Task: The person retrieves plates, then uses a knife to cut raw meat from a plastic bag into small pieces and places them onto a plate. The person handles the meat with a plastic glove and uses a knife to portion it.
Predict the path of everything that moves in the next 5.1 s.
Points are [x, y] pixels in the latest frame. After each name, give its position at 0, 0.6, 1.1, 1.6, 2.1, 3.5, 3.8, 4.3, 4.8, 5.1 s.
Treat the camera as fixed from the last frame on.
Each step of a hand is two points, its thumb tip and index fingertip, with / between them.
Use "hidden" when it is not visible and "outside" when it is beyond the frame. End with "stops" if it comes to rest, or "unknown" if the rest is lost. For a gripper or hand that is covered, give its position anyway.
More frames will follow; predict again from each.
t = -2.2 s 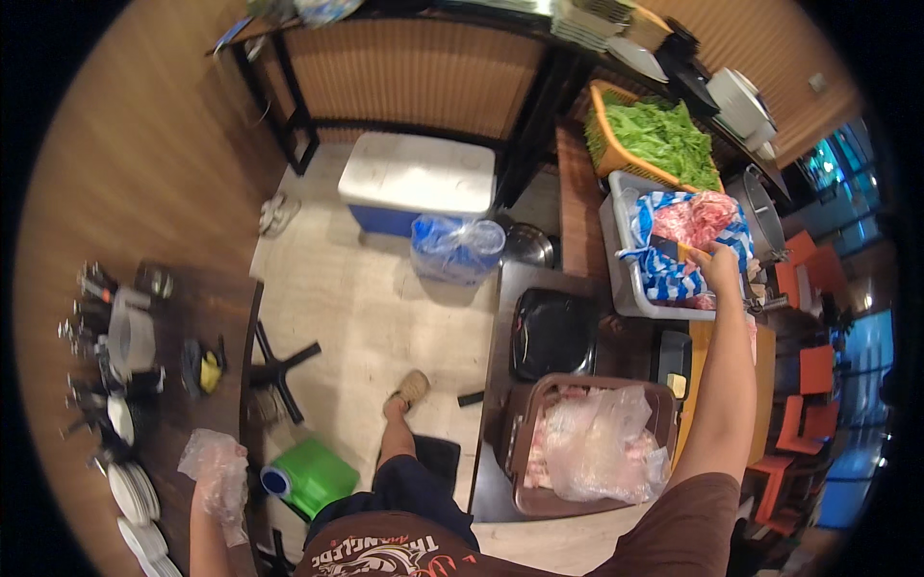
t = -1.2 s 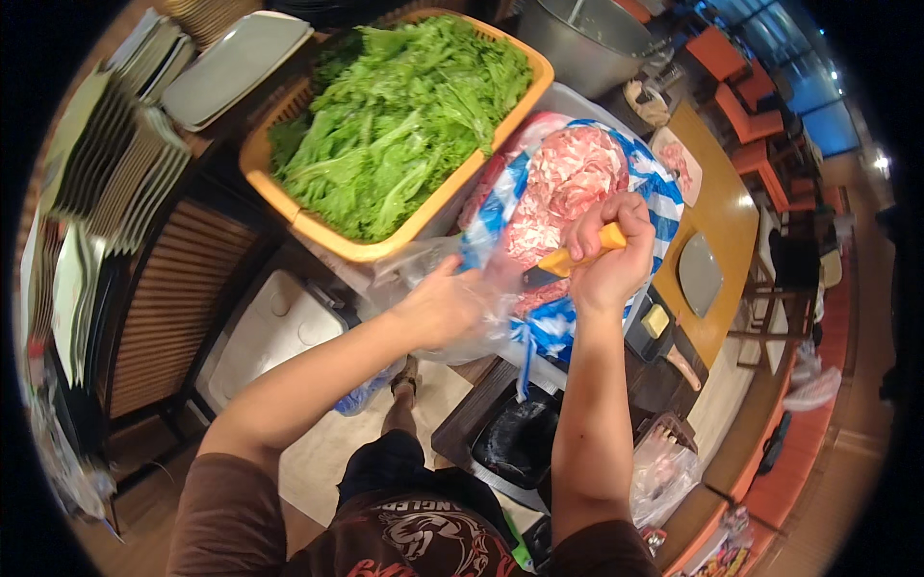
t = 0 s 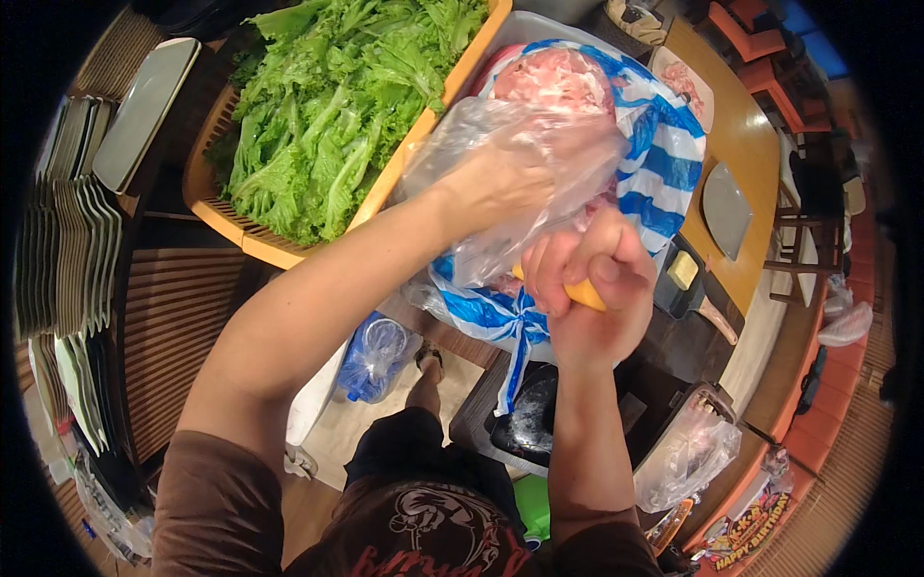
yellow-handled knife: [521, 271] [503, 344] [541, 369] [642, 383] [643, 362] [625, 334] [609, 345] [584, 333] [581, 302] [637, 284]
blue-and-white striped bag of raw meat: [585, 188] [554, 238] [563, 243] [594, 222] [590, 237] [577, 242] [559, 231] [550, 237] [549, 227] [546, 226]
left hand: [556, 191]/[607, 158] [625, 145]/[642, 121] [643, 132]/[659, 116] [503, 254]/[511, 216] [484, 289]/[508, 262] [569, 165]/[582, 132] [621, 123]/[621, 102] [637, 129]/[615, 111] [638, 136]/[611, 101] [635, 134]/[605, 102]
right hand: [604, 261]/[583, 283] [494, 433]/[493, 426] [592, 457]/[557, 448] [749, 456]/[721, 451] [741, 430]/[712, 424] [631, 386]/[650, 361] [609, 399]/[638, 370] [563, 387]/[605, 356] [569, 352]/[596, 323] [654, 325]/[666, 296]

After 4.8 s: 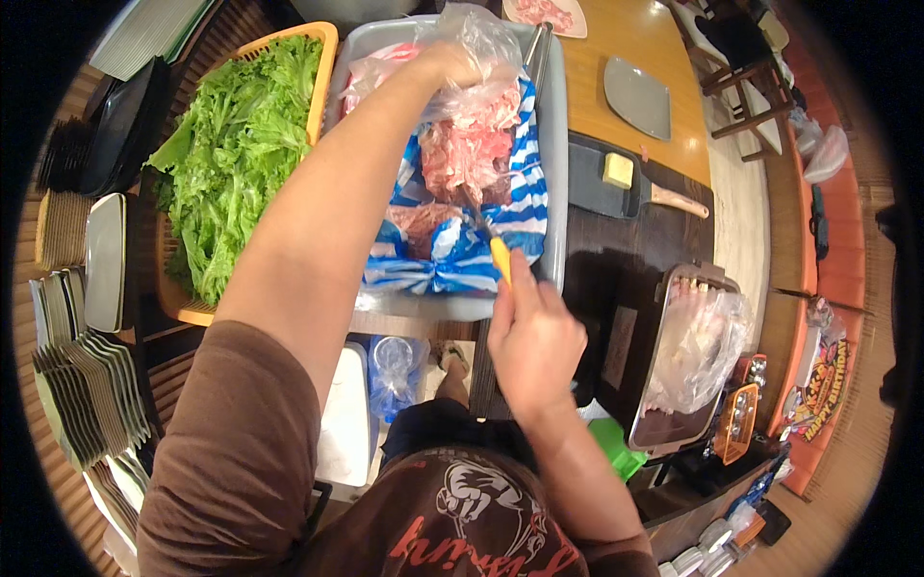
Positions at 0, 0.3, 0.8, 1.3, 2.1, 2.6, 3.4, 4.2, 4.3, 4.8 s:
yellow-handled knife: [495, 245] [542, 205] [499, 253] [484, 235] [558, 211] [560, 208] [569, 212] [616, 233] [624, 189] [474, 58]
blue-and-white striped bag of raw meat: [462, 195] [458, 195] [463, 207] [458, 203] [478, 173] [483, 179] [478, 170] [481, 178] [474, 171] [457, 172]
left hand: [503, 74]/[472, 57] [498, 75]/[465, 61] [500, 66]/[475, 65] [507, 68]/[476, 63] [451, 159]/[449, 147] [484, 154]/[444, 144] [455, 140]/[433, 123] [473, 182]/[469, 158] [456, 167]/[453, 148] [423, 178]/[417, 159]
right hand: [507, 294]/[519, 257] [578, 233]/[577, 201] [512, 314]/[523, 279] [491, 281]/[508, 250] [586, 225]/[581, 224] [591, 224]/[584, 225] [610, 222]/[599, 233] [661, 250]/[666, 251] [696, 187]/[698, 194] outside

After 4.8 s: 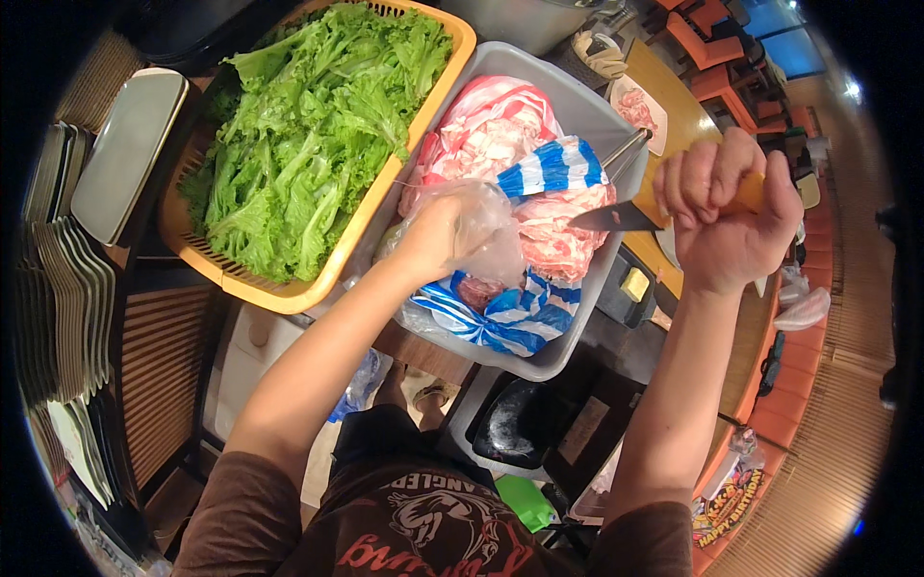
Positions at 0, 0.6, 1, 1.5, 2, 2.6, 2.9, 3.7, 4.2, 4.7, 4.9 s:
yellow-handled knife: [657, 216] [583, 230] [622, 213] [606, 189] [626, 245] [626, 206] [594, 207] [612, 204] [614, 275] [565, 317] [578, 314]
blue-and-white striped bag of raw meat: [534, 248] [529, 246] [541, 249] [532, 227] [528, 227] [538, 251] [542, 249] [531, 237] [545, 249] [523, 248] [525, 247]
left hand: [502, 239]/[501, 216] [497, 221]/[494, 201] [530, 249]/[529, 230] [524, 260]/[534, 240] [532, 267]/[534, 252] [487, 251]/[503, 225] [488, 256]/[503, 233] [519, 264]/[543, 240] [530, 225]/[543, 206] [548, 230]/[554, 193] [541, 225]/[550, 196]
right hand: [779, 160]/[725, 198] [646, 183]/[629, 213] [695, 150]/[676, 170] [658, 120]/[633, 138] [678, 222]/[658, 237] [624, 179]/[603, 193] [637, 140]/[616, 155] [677, 155]/[654, 167] [676, 269]/[645, 277] [544, 373]/[536, 362] [570, 369]/[557, 359]

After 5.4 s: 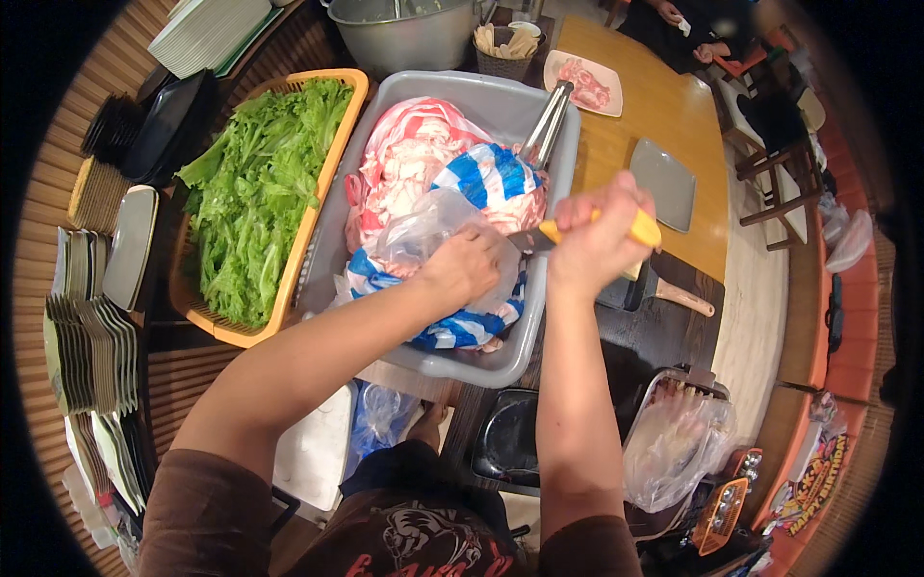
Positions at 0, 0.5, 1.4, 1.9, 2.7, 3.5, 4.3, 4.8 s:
yellow-handled knife: [550, 231] [542, 191] [573, 143] [581, 273] [525, 348] [498, 356] [407, 291] [445, 258]
handful of sliced raw meat: hidden [483, 253] [330, 193] [199, 192] [414, 266] [410, 250] [419, 256] [412, 268]
left hand: [475, 280]/[481, 268] [467, 261]/[477, 238] [363, 210]/[332, 151] [121, 184]/[119, 166] [400, 259]/[402, 241] [409, 209]/[403, 196] [407, 229]/[414, 219] [415, 254]/[414, 231]
right hand: [626, 174]/[610, 201] [603, 110]/[585, 142] [566, 83]/[564, 121] [680, 207]/[660, 238] [557, 392]/[564, 379] [567, 410]/[566, 365] [444, 304]/[458, 281] [471, 230]/[491, 227]

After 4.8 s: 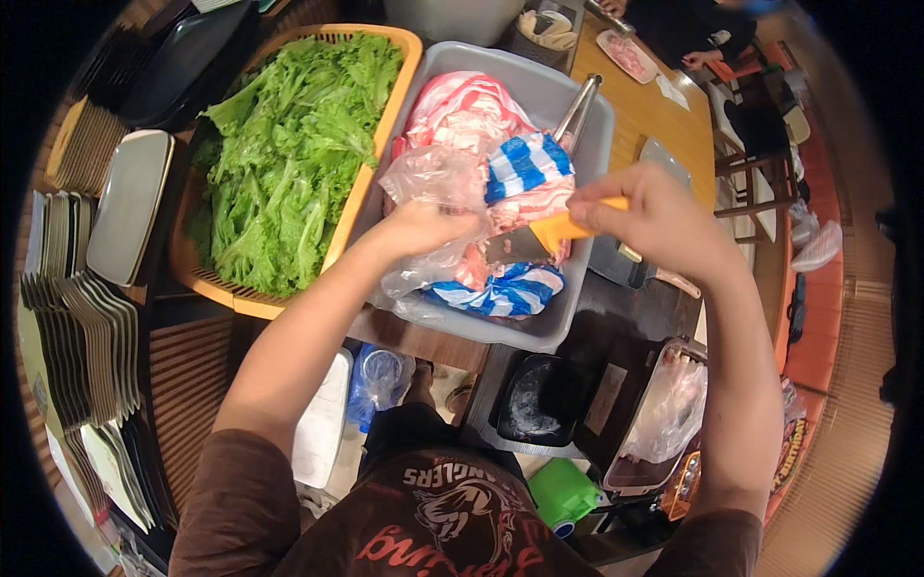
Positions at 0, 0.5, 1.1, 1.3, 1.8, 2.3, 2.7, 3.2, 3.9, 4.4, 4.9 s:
yellow-handled knife: [543, 235] [547, 221] [580, 274] [567, 270] [519, 231] [501, 241] [519, 218] [547, 225] [574, 270] [628, 286] [601, 270]
left hand: [473, 225]/[461, 201] [459, 223]/[451, 201] [444, 200]/[436, 186] [454, 205]/[446, 184] [462, 189]/[457, 192] [467, 221]/[463, 187] [465, 233]/[455, 200] [438, 227]/[436, 197] [459, 251]/[437, 233] [453, 274]/[419, 274] [424, 230]/[424, 224]
right hand: [580, 215]/[581, 213] [582, 201]/[591, 192] [646, 303]/[656, 274] [635, 290]/[645, 267] [561, 221]/[589, 216] [521, 227]/[542, 213] [539, 195]/[556, 181] [592, 213]/[600, 199] [618, 281]/[626, 273] [690, 287]/[683, 285] [682, 267]/[675, 277]

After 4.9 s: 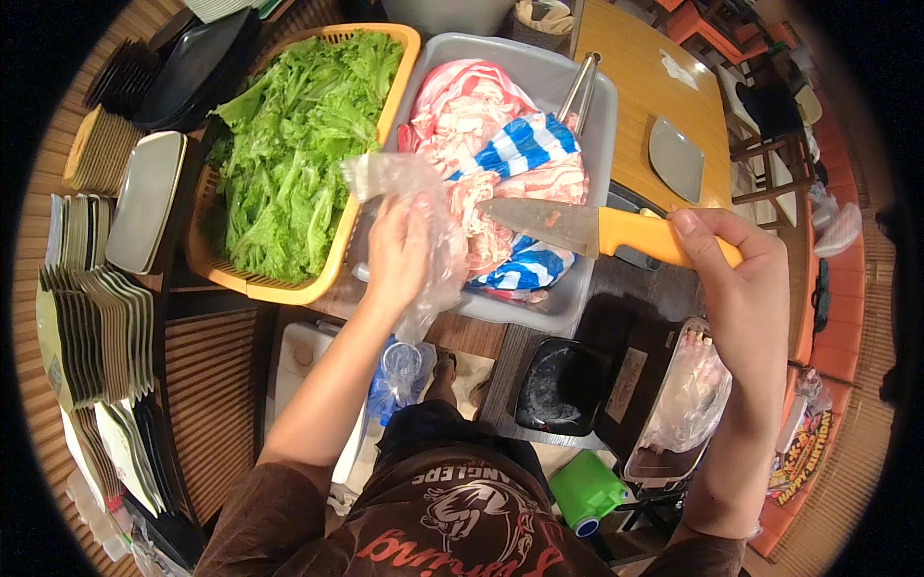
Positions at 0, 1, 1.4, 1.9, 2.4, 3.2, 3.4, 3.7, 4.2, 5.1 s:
yellow-handled knife: [602, 231] [599, 187] [568, 205] [519, 217] [501, 203] [612, 231] [652, 216] [555, 243] [565, 228] [565, 228]
handful of sliced raw meat: [471, 224] [490, 215] [477, 233] [475, 240] [475, 226] [466, 221] [465, 211] [462, 152] [671, 8] [654, 145]
left hand: [428, 210]/[429, 205] [480, 237]/[468, 192] [479, 250]/[476, 214] [466, 252]/[465, 219] [472, 244]/[460, 194] [426, 220]/[435, 219] [421, 216]/[431, 210] [405, 131]/[420, 129] outside [636, 129]/[629, 121]
right hand: [685, 220]/[682, 236] [668, 141]/[676, 183] [635, 156]/[647, 179] [560, 195]/[579, 236] [515, 177]/[533, 192] [675, 234]/[669, 230] [698, 255]/[677, 253] [559, 299]/[578, 288] [599, 365]/[608, 344] [683, 443]/[677, 427]

